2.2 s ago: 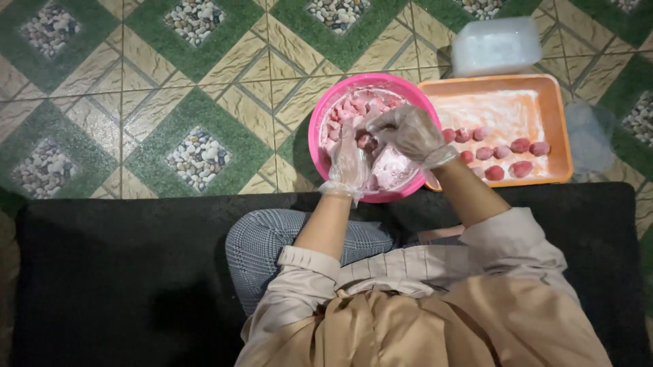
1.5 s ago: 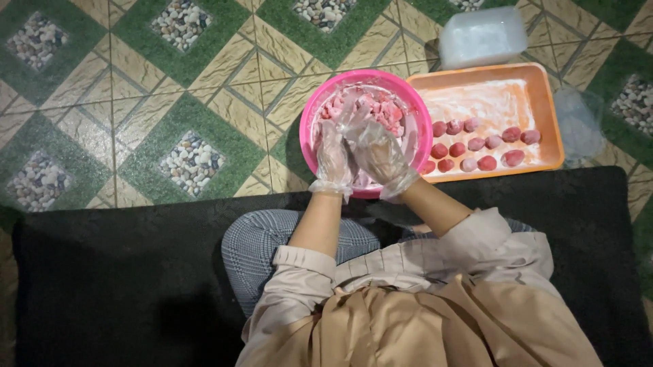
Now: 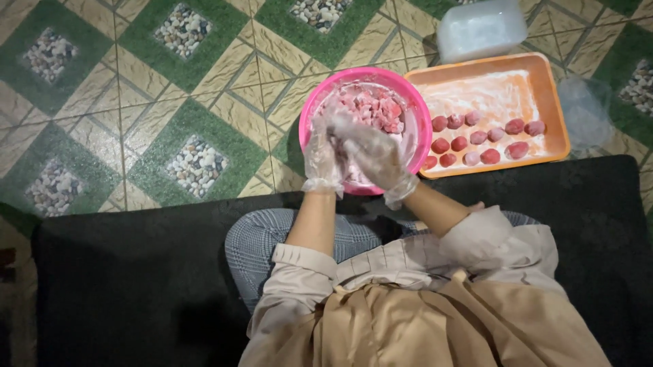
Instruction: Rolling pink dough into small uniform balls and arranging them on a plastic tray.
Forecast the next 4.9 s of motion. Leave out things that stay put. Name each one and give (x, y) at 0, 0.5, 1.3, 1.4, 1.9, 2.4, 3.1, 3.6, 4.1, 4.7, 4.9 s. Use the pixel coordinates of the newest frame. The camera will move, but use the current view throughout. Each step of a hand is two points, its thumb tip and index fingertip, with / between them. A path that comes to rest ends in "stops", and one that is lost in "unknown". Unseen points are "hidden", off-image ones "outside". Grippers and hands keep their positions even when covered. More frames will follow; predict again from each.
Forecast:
left hand: (316, 117)/(338, 97) (339, 114)/(353, 111) (356, 143)/(358, 129) (357, 134)/(353, 129) (358, 137)/(354, 138) (357, 139)/(349, 130) (354, 145)/(352, 128) (348, 145)/(356, 130) (343, 129)/(348, 125) (370, 121)/(367, 113) (357, 120)/(357, 107)
right hand: (338, 146)/(333, 132) (339, 135)/(346, 118) (363, 133)/(360, 127) (360, 131)/(357, 125) (357, 140)/(359, 127) (355, 131)/(355, 119) (364, 119)/(364, 117) (353, 133)/(358, 124) (365, 125)/(360, 113) (357, 128)/(361, 118) (369, 115)/(364, 114)

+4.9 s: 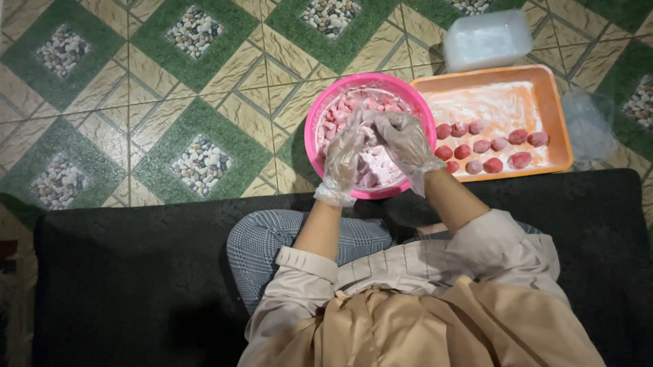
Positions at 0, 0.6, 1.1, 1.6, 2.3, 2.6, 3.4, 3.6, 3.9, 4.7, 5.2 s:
pink dough piece: (368, 131) (368, 136) (362, 134) hidden hidden hidden hidden hidden hidden (353, 143) (369, 136)
left hand: (362, 124)/(363, 111) (344, 144)/(352, 133) (374, 128)/(370, 112) (362, 142)/(352, 124) (362, 140)/(341, 140) (333, 128)/(344, 119) (324, 113)/(357, 114) (327, 112)/(359, 112) (330, 111)/(363, 112) (348, 131)/(355, 135) (360, 137)/(356, 121)
right hand: (374, 119)/(369, 118) (371, 126)/(374, 122) (367, 133)/(363, 127) (362, 136)/(364, 114) (385, 145)/(371, 116) (334, 178)/(331, 149) (327, 177)/(326, 143) (334, 182)/(337, 148) (338, 172)/(337, 138) (360, 137)/(357, 138) (357, 131)/(356, 119)

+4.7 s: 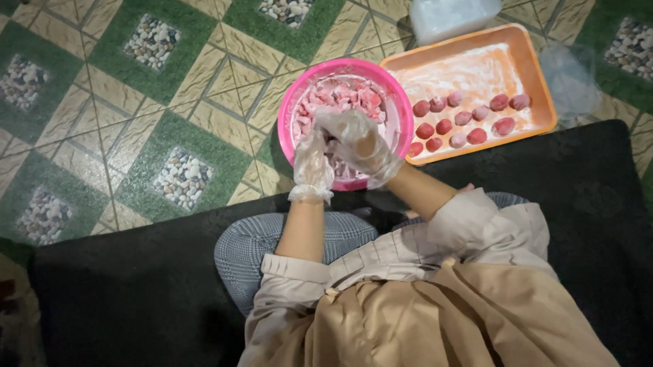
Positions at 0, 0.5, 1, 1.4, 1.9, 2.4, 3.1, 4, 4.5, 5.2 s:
pink dough piece: (329, 138) (344, 129) (327, 135) (326, 135) hidden hidden hidden hidden hidden (348, 130)
left hand: (321, 127)/(329, 130) (334, 132)/(327, 115) (315, 132)/(315, 114) (310, 116)/(334, 118) (301, 115)/(320, 119) (289, 111)/(315, 104) (293, 126)/(313, 113) (342, 159)/(321, 131) (331, 133)/(310, 113) (349, 128)/(341, 111)
right hand: (334, 130)/(332, 133) (331, 125)/(327, 113) (357, 101)/(350, 89) (347, 105)/(342, 105) (315, 179)/(307, 151) (327, 167)/(314, 139) (305, 175)/(303, 152) (368, 172)/(337, 138) (342, 139)/(330, 98) (343, 129)/(336, 118)

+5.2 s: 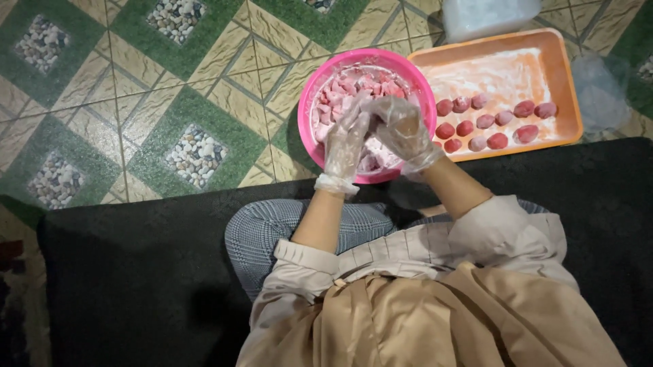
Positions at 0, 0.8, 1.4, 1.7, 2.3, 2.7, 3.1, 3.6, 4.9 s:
left hand: (374, 121)/(367, 103) (370, 125)/(363, 113) (371, 132)/(364, 127) (364, 120)/(366, 127) (361, 127)/(349, 114) (370, 116)/(367, 125) (377, 130)/(374, 125) (362, 129)/(363, 117) (374, 123)/(369, 122)
right hand: (366, 122)/(360, 111) (364, 116)/(369, 107) (378, 110)/(376, 116) (379, 108)/(376, 119) (371, 112)/(370, 113) (384, 105)/(377, 108) (385, 99)/(380, 106) (378, 111)/(378, 115) (373, 110)/(376, 114)

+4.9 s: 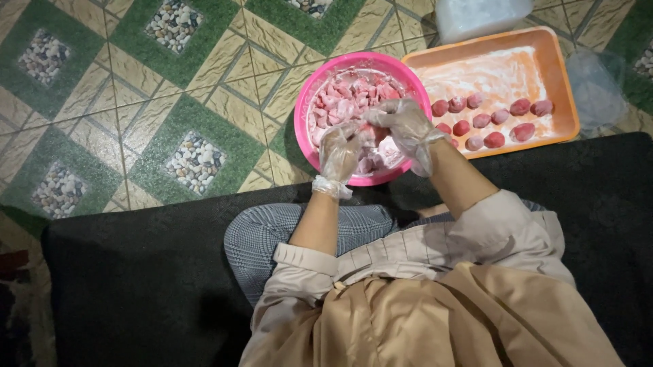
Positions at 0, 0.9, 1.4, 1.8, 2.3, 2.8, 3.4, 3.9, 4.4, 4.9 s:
pink dough piece: (371, 133) (362, 132) (360, 129) (358, 124) (352, 116) (357, 115) (362, 119) (353, 123) (362, 129) (339, 113)
left hand: (370, 127)/(365, 125) (367, 136)/(358, 123) (359, 125)/(358, 133) (362, 124)/(362, 127) (344, 116)/(337, 115) (355, 118)/(350, 104) (361, 126)/(359, 124) (331, 125)/(344, 119) (362, 136)/(361, 123) (352, 114)/(346, 105)
right hand: (368, 114)/(371, 118) (377, 99)/(376, 100) (365, 113)/(365, 113) (365, 109)/(369, 103) (348, 115)/(353, 106) (358, 114)/(357, 101) (358, 121)/(356, 99) (358, 114)/(367, 95) (368, 130)/(362, 119) (352, 125)/(353, 110)

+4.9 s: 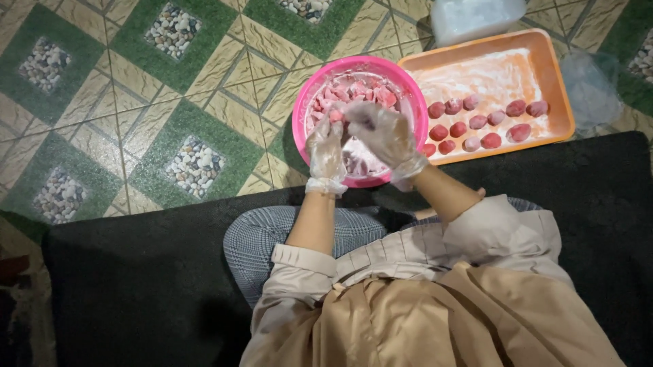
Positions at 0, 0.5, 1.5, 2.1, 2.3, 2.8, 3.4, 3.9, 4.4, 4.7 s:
pink dough piece: (336, 116) (351, 126) (359, 123) (356, 118) (357, 125) (353, 124) (355, 124) stops
left hand: (348, 118)/(343, 109) (329, 131)/(352, 122) (345, 139)/(361, 126) (363, 123)/(353, 111) (353, 119)/(349, 115) (343, 121)/(346, 127) (348, 121)/(351, 122) (353, 129)/(352, 119) (343, 123)/(347, 126) (350, 122)/(352, 126)
right hand: (349, 128)/(349, 113) (355, 134)/(345, 122) (353, 129)/(350, 117) (361, 118)/(359, 117) (362, 119)/(362, 124) (350, 119)/(350, 115) (360, 118)/(360, 123) (355, 119)/(356, 111) (357, 124)/(359, 121) (361, 119)/(360, 120)

